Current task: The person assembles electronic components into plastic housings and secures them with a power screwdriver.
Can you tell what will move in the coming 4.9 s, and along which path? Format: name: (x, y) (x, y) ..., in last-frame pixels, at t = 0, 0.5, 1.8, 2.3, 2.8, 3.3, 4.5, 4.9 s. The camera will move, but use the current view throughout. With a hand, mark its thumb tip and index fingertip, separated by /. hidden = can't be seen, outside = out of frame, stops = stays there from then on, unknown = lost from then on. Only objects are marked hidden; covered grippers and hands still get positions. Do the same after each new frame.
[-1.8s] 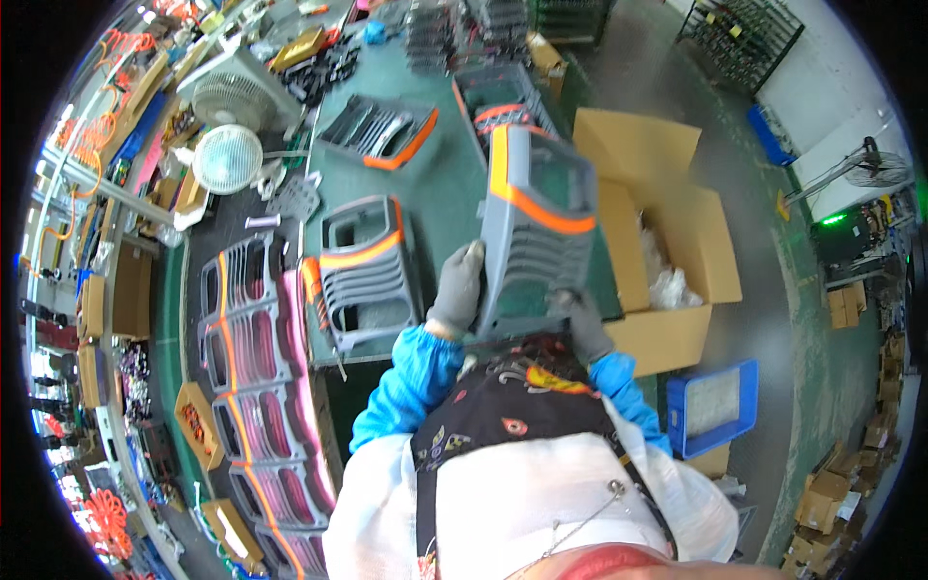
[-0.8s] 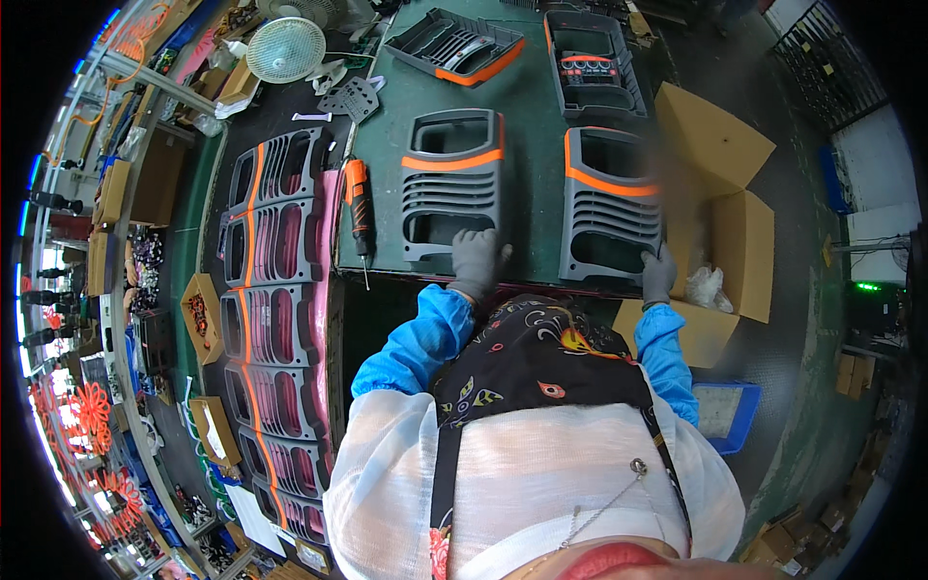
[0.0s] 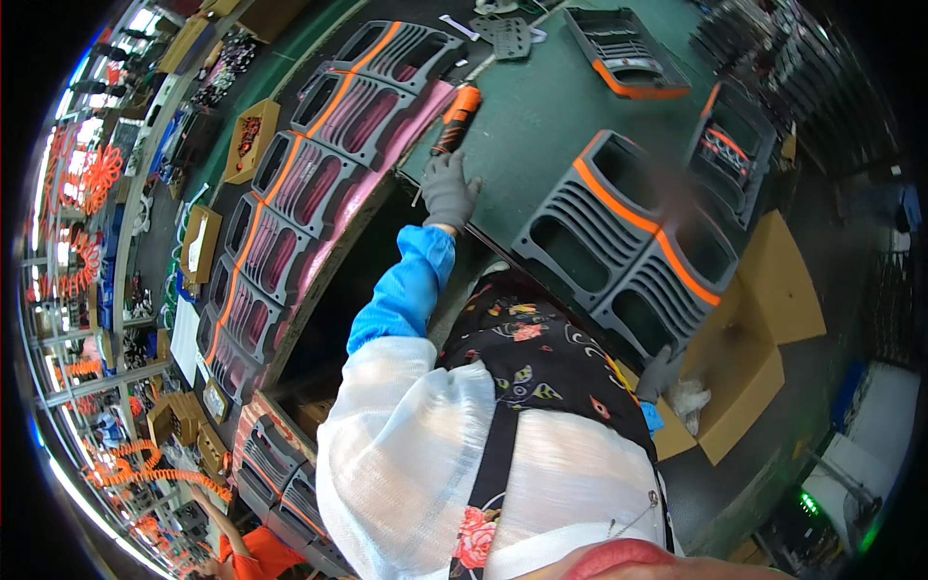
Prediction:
gray and orange plastic housing: (624, 54) (624, 54) (624, 54) (624, 54) (624, 54) (630, 55) (510, 93) (517, 163)
orange power screwdriver: (455, 125) (467, 136) (323, 105) (318, 98) stops
left hand: (484, 180)/(465, 152) (471, 169)/(456, 152) (311, 140)/(304, 110) (461, 186)/(475, 158) (500, 199)/(519, 181) (598, 97)/(617, 71) (499, 6)/(529, 20) (505, 79)/(511, 95)
right hand: (667, 347)/(679, 342) (684, 365)/(691, 365) (662, 364)/(668, 371) (661, 362)/(667, 370) (652, 330)/(672, 341) (597, 260)/(622, 254) (608, 267)/(635, 261) unknown

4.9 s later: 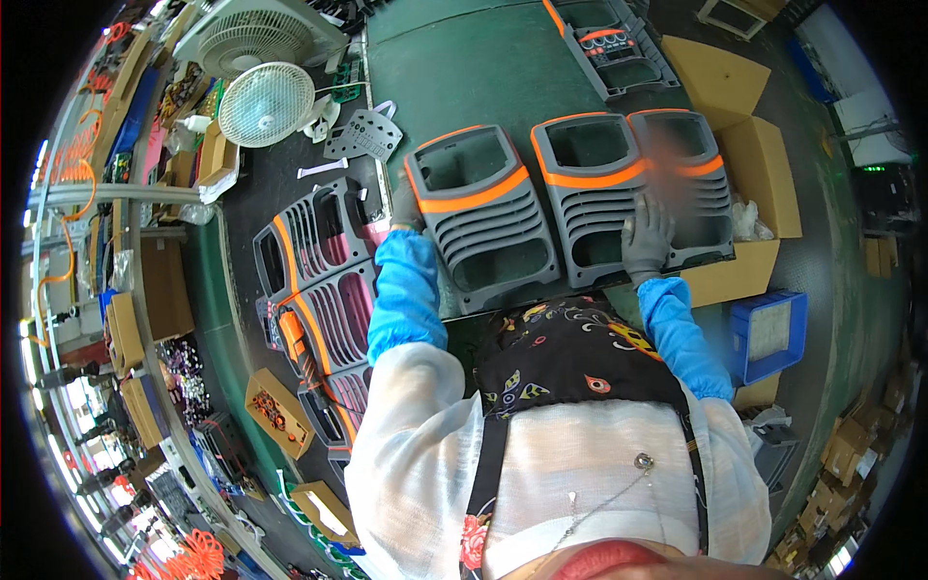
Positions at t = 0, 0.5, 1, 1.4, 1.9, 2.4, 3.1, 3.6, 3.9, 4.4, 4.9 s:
gray and orange plastic housing: (480, 216) (485, 212) (515, 211) stops
orange and black printed panel overlay: (606, 43) (606, 43) (606, 43) (606, 43) (611, 42) (633, 70) (614, 46) (484, 49) (458, 81) (484, 90) (577, 182)
green circuit board: hidden hidden hidden hidden hidden hidden hidden hidden hidden (445, 84) (545, 149)
gray perforated faceplate: hidden hidden hidden hidden hidden (607, 43) hidden hidden hidden (470, 78) hidden
left hand: (397, 167)/(413, 174) (442, 202)/(410, 192) (476, 208)/(448, 189) (507, 137)/(482, 111) (603, 54)/(600, 28) (613, 74)/(611, 66) (597, 55)/(595, 38) (482, 50)/(465, 41) (453, 90)/(446, 87) (477, 119)/(460, 110) (539, 194)/(546, 186)

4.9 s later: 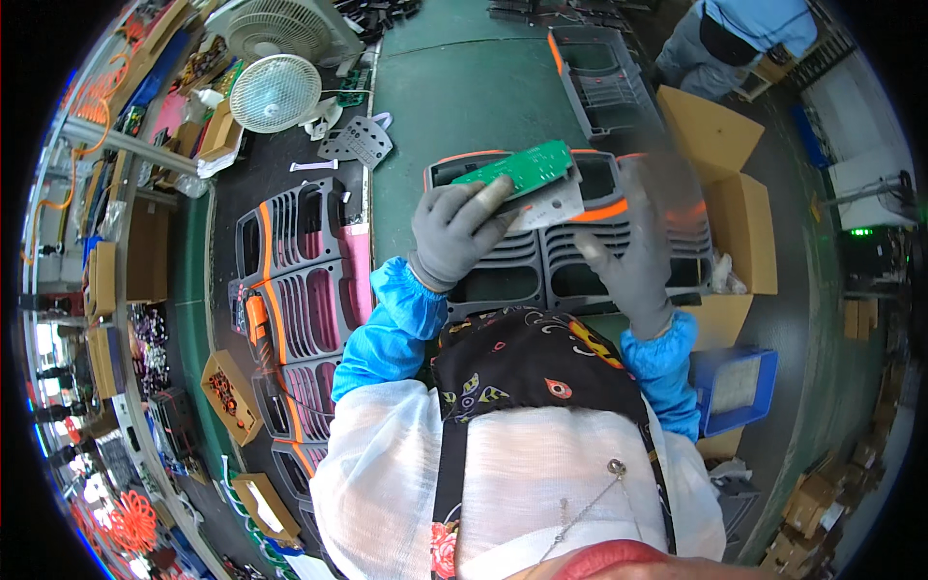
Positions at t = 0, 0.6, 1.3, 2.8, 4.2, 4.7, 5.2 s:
orange and black printed panel overlay: (539, 206) (496, 251) (408, 161) (407, 174) stops
green circuit board: (515, 173) (561, 206) (555, 184) (536, 244) (531, 248) (544, 278) (515, 195)
gray perforated faceplate: hidden hidden (553, 184) (537, 244) (531, 248) (542, 278) (615, 230)
left hand: (504, 215)/(510, 207) (471, 258)/(486, 257) (398, 162)/(391, 155) (509, 215)/(539, 218) (491, 215)/(531, 217) (525, 253)/(547, 254) (485, 164)/(512, 161)
right hand: (589, 229)/(630, 172) (605, 233)/(597, 221) (579, 224)/(582, 204) (560, 241)/(544, 233) (563, 246)/(557, 229) (571, 266)/(569, 263) (624, 227)/(611, 221)

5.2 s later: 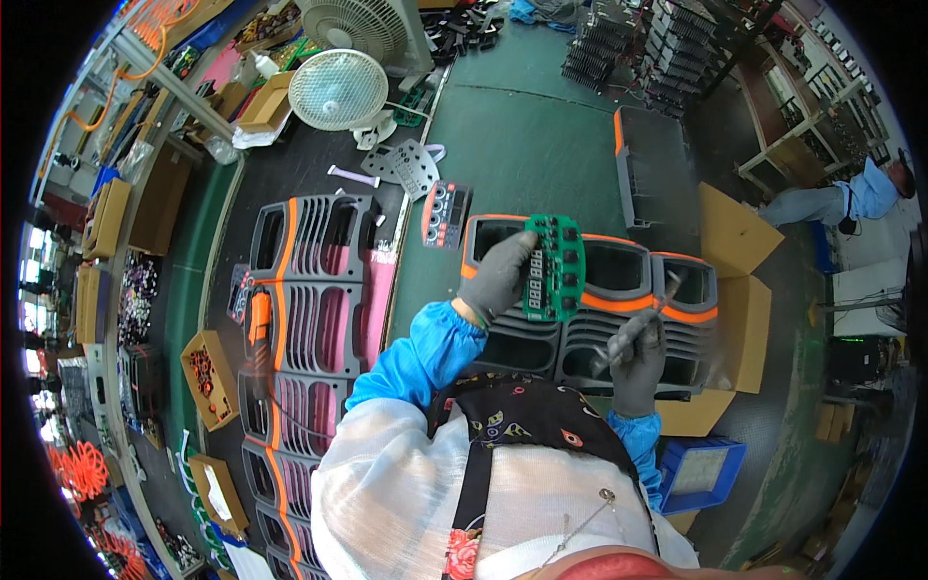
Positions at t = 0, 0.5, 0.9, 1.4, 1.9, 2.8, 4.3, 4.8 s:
gray and orange plastic housing: (655, 168) (655, 168) (655, 168) (655, 168) (655, 168) (662, 174) (379, 343) (398, 323)
green circuit board: (552, 268) (495, 166) (489, 155) stops
gray perforated faceplate: (638, 325) (591, 325) (572, 292) (517, 245) stops
left hand: (534, 232)/(559, 235) (482, 153)/(481, 149) (474, 137)/(452, 135) (477, 283)/(474, 261) (498, 285)/(500, 260) (538, 294)/(539, 270) (339, 388)/(320, 352) (372, 343)/(351, 299)
right hand: (647, 324)/(636, 316) (620, 329)/(606, 319) (600, 313)/(587, 303) (540, 266)/(525, 262) (547, 256)/(529, 261) (635, 211)/(651, 196) (505, 355)/(504, 320) (536, 333)/(524, 312)

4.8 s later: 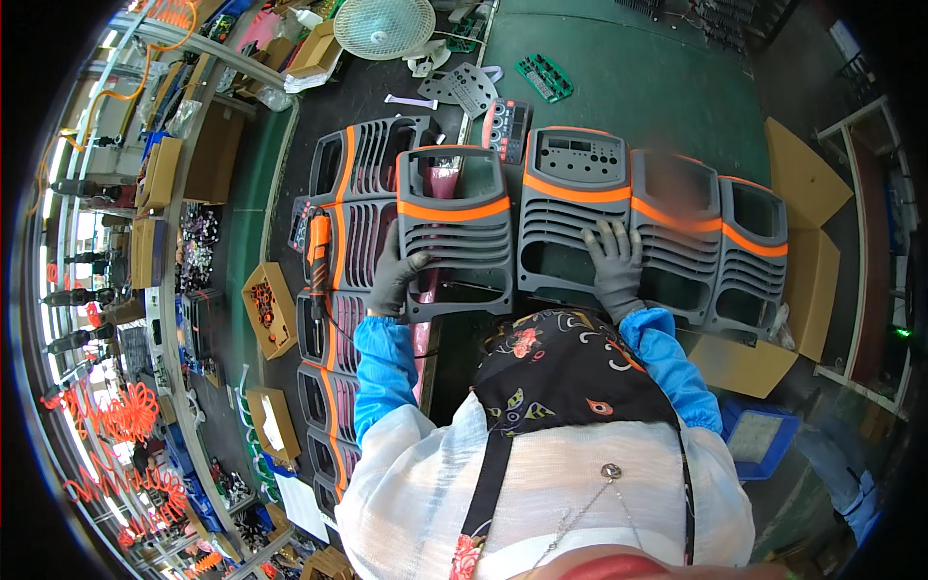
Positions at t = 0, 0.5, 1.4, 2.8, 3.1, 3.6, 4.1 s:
gray and orange plastic housing: (455, 232) (473, 215) (468, 197) stops
gray perforated faceplate: (441, 87) (441, 87) (441, 87) (440, 90) (441, 98) (428, 90) (645, 200)
left hand: (430, 255)/(410, 216) (441, 223)/(433, 208) (477, 136)/(468, 112) (466, 93)/(442, 85) (428, 92)/(409, 92) (392, 109)/(393, 106) (589, 201)/(591, 192)
right hand: (600, 254)/(587, 231) (615, 258)/(605, 233) (601, 226)/(611, 230) (600, 237)/(612, 242) (599, 240)/(611, 242) (598, 234)/(608, 233) (668, 211)/(649, 213)

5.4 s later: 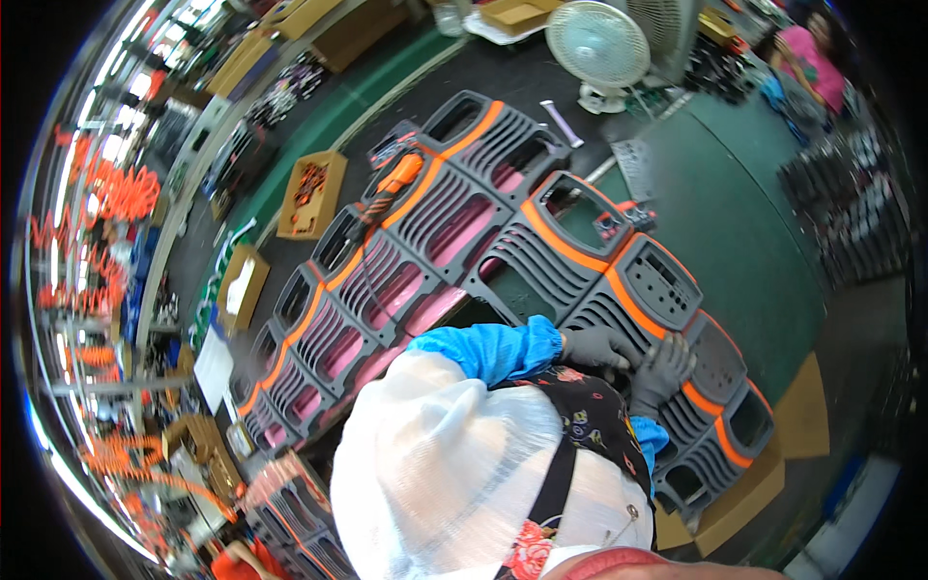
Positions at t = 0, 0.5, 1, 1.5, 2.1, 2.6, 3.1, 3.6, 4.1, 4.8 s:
gray faceplate with circuit board and ribbon cable: (634, 167) (634, 167) (634, 167) (634, 167) (641, 168) (695, 205) (704, 390) (742, 458) (750, 425) (749, 420)
left hand: (624, 366)/(636, 364) (623, 356)/(636, 358) (680, 280)/(684, 272) (682, 267)/(686, 254) (639, 177)/(603, 158) (678, 204)/(683, 203) (699, 366)/(716, 358) (693, 434)/(708, 420) (610, 385)/(632, 375) (595, 390)/(615, 380)
right hand: (655, 346)/(670, 334) (650, 346)/(665, 330) (648, 353)/(665, 339) (650, 354)/(664, 340) (649, 356)/(663, 343) (655, 355)/(666, 342) (679, 437)/(712, 416) (732, 476)/(741, 466) (745, 449)/(750, 435) (748, 440)/(752, 428)

